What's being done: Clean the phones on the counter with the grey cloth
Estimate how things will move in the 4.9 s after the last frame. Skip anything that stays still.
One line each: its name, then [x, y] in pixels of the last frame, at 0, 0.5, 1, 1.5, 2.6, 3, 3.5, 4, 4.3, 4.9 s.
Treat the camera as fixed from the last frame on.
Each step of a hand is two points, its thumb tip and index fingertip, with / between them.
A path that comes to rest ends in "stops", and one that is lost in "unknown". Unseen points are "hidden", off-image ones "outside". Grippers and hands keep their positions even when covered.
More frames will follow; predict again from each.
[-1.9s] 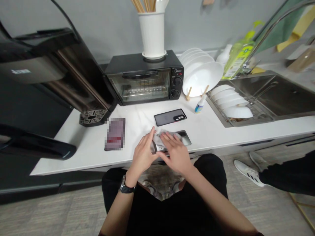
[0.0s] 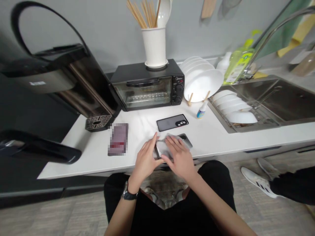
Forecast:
grey cloth: [167, 146] [181, 144] [176, 154] [163, 152] [163, 147] [186, 146] [168, 152] [162, 147] [185, 147] [173, 144]
left hand: [163, 156]/[157, 132] [167, 160]/[158, 132] [166, 160]/[158, 133] [162, 156]/[157, 134] [162, 156]/[158, 133] [166, 159]/[160, 133] [164, 158]/[160, 134] [161, 155]/[160, 134] [168, 161]/[160, 134] [167, 159]/[160, 134]
right hand: [162, 157]/[165, 141] [179, 153]/[179, 138] [176, 163]/[175, 147] [160, 171]/[159, 152] [155, 161]/[158, 144] [183, 154]/[184, 140] [171, 167]/[165, 151] [156, 167]/[153, 152] [186, 155]/[184, 140] [167, 155]/[169, 139]

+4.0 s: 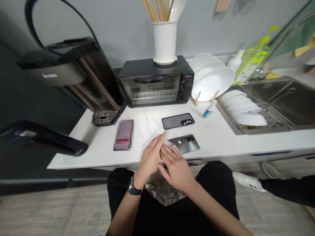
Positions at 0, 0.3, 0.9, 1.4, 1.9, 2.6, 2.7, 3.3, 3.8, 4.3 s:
grey smartphone with white label: [181, 145] [179, 145] [177, 147] [178, 145] [179, 144] [180, 143] [177, 145] [181, 144] [178, 145] [173, 140]
grey cloth: [167, 145] [191, 146] [179, 142] [188, 142] [191, 143] [169, 143] [183, 139] [169, 144] [187, 136] [175, 134]
left hand: [166, 153]/[166, 132] [172, 159]/[166, 131] [172, 157]/[166, 131] [173, 158]/[165, 131] [172, 159]/[166, 131] [170, 155]/[165, 131] [171, 157]/[165, 131] [169, 154]/[166, 131] [171, 155]/[166, 140] [167, 148]/[165, 146]
right hand: [161, 164]/[158, 149] [191, 154]/[190, 139] [172, 153]/[174, 137] [184, 151]/[186, 136] [188, 153]/[190, 137] [168, 157]/[167, 141] [171, 149]/[173, 135] [164, 162]/[163, 145] [190, 141]/[185, 132] [176, 140]/[173, 130]

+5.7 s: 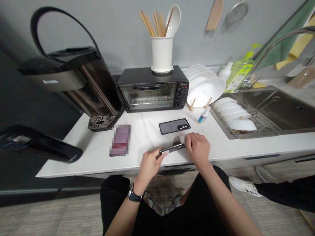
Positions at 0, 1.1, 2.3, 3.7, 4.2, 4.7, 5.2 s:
grey cloth: [180, 140] [195, 138] [163, 149] hidden hidden [174, 141] [178, 143]
right hand: [182, 138]/[181, 142] [172, 141]/[172, 146] [167, 152]/[164, 145] [159, 154]/[156, 148] [163, 151]/[160, 146] [165, 150]/[164, 144] [166, 147]/[166, 145]

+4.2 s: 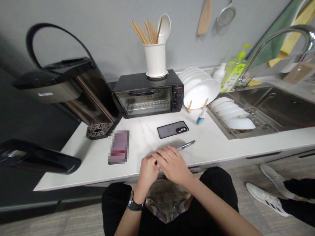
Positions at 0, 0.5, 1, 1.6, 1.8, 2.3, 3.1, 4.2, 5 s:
grey smartphone with white label: [179, 149] [178, 149] [171, 151] [169, 141] [169, 141] [169, 141] hidden hidden [167, 144]
grey cloth: hidden [173, 144] [177, 146] [174, 141] [173, 139] [170, 133] [165, 133] hidden [161, 130]
left hand: [161, 157]/[163, 163] [161, 158]/[164, 161] [163, 158]/[162, 162] [172, 143]/[173, 147] [167, 143]/[167, 151] [165, 140]/[166, 147] stops
right hand: [162, 156]/[159, 151] [164, 155]/[163, 149] [165, 152]/[165, 149] [180, 139]/[167, 131] [160, 142]/[159, 136] [161, 133]/[168, 131] [159, 132]/[163, 127] [159, 136]/[160, 134] [157, 130]/[161, 127]

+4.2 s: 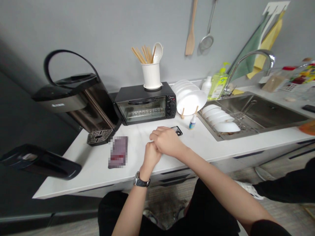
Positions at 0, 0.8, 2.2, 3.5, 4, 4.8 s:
grey smartphone with white label: hidden [163, 147] hidden [172, 148] [168, 149] [175, 149]
grey cloth: hidden [157, 134] [158, 134] hidden [182, 141] [159, 149]
left hand: [160, 146]/[161, 151] [159, 145]/[161, 149] [159, 146]/[161, 150] [163, 154]/[164, 158] [162, 154]/[163, 159] [161, 155]/[162, 161]
right hand: [155, 139]/[157, 137] [154, 134]/[157, 131] [156, 134]/[158, 134] [166, 148]/[163, 143] [167, 148]/[164, 141] [159, 154]/[155, 148]

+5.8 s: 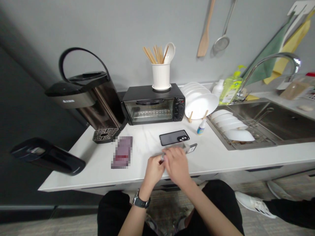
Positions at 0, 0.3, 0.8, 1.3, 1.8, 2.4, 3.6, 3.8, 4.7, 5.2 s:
grey smartphone with white label: [182, 151] [178, 154] [180, 151] [182, 153] [180, 152] [173, 154] [175, 150] [175, 150] hidden hidden
grey cloth: [170, 151] [198, 145] [168, 155] [176, 154] [177, 152] [177, 151] [194, 140] [177, 143] [194, 140] [193, 139]
left hand: [167, 159]/[169, 162] [169, 159]/[169, 163] [167, 159]/[167, 165] [165, 159]/[166, 167] [165, 161]/[166, 165] [168, 159]/[168, 165] [175, 150]/[176, 154] [178, 150]/[178, 155] [175, 154]/[177, 157] [175, 151]/[177, 154]
right hand: [167, 156]/[164, 151] [182, 148]/[179, 145] [172, 155]/[168, 144] [163, 161]/[159, 152] [158, 166]/[155, 152] [176, 152]/[174, 147] [168, 148]/[163, 143] [174, 141]/[174, 142] [170, 143]/[172, 146] [167, 140]/[170, 145]

